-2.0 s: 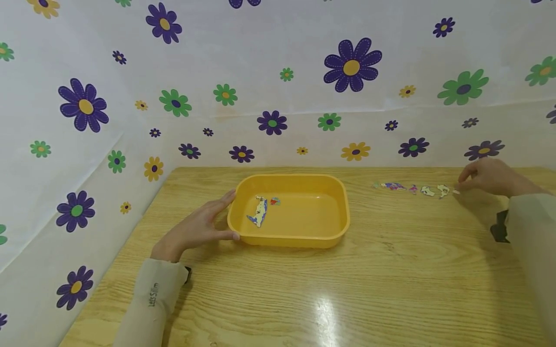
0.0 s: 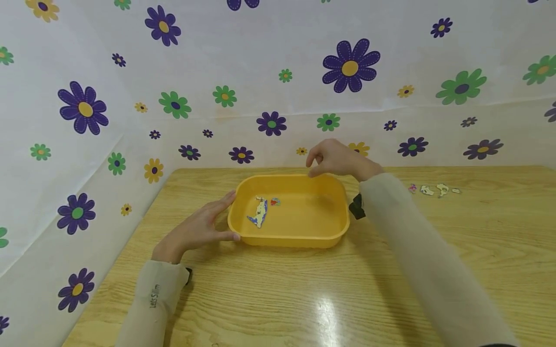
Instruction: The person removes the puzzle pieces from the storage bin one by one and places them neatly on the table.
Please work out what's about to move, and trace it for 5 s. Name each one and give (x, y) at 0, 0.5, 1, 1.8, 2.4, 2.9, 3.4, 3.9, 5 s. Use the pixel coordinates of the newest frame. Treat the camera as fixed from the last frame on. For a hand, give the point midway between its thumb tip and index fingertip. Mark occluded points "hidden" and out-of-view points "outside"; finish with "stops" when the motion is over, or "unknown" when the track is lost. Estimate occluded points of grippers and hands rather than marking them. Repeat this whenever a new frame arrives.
small red and blue puzzle piece: (275, 201) (275, 201) (275, 201) (275, 201) (277, 204) (276, 205) (275, 205) (275, 205) (307, 167)
right hand: (309, 172) (289, 176) (281, 188) (279, 200) (281, 204) (280, 206) (279, 207) (280, 206) (308, 171)

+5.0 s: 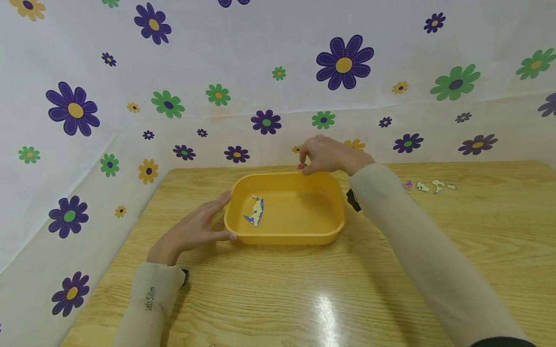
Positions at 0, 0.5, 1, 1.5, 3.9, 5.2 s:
small red and blue puzzle piece: (302, 166) (328, 163) (355, 163) (384, 163) (465, 186) (465, 186)
right hand: (303, 170) (328, 167) (352, 167) (382, 167) unknown

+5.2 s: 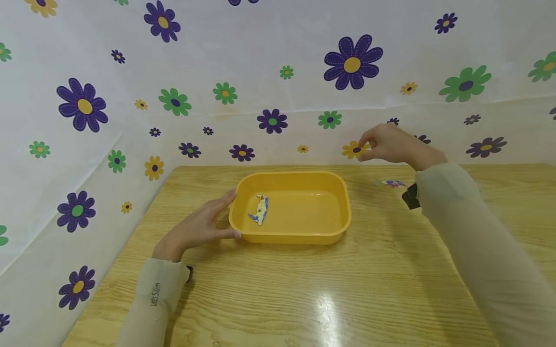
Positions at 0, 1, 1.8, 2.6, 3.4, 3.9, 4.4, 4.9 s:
large cream and blue puzzle piece: (261, 210) (261, 210) (261, 210) (260, 210) (259, 213) (259, 207) (269, 193) (283, 179)
right hand: (357, 155) (292, 175) (267, 195) (263, 206) (265, 206) (271, 202) (280, 190) (294, 177)

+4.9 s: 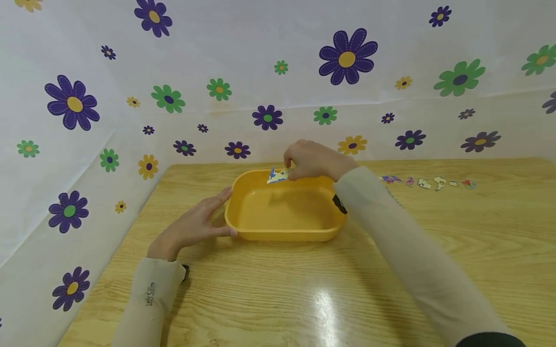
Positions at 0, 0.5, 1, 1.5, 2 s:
large cream and blue puzzle piece: (279, 176) (308, 168) (339, 162) (368, 163) hidden
right hand: (290, 174) (318, 166) (347, 164) (376, 165) unknown

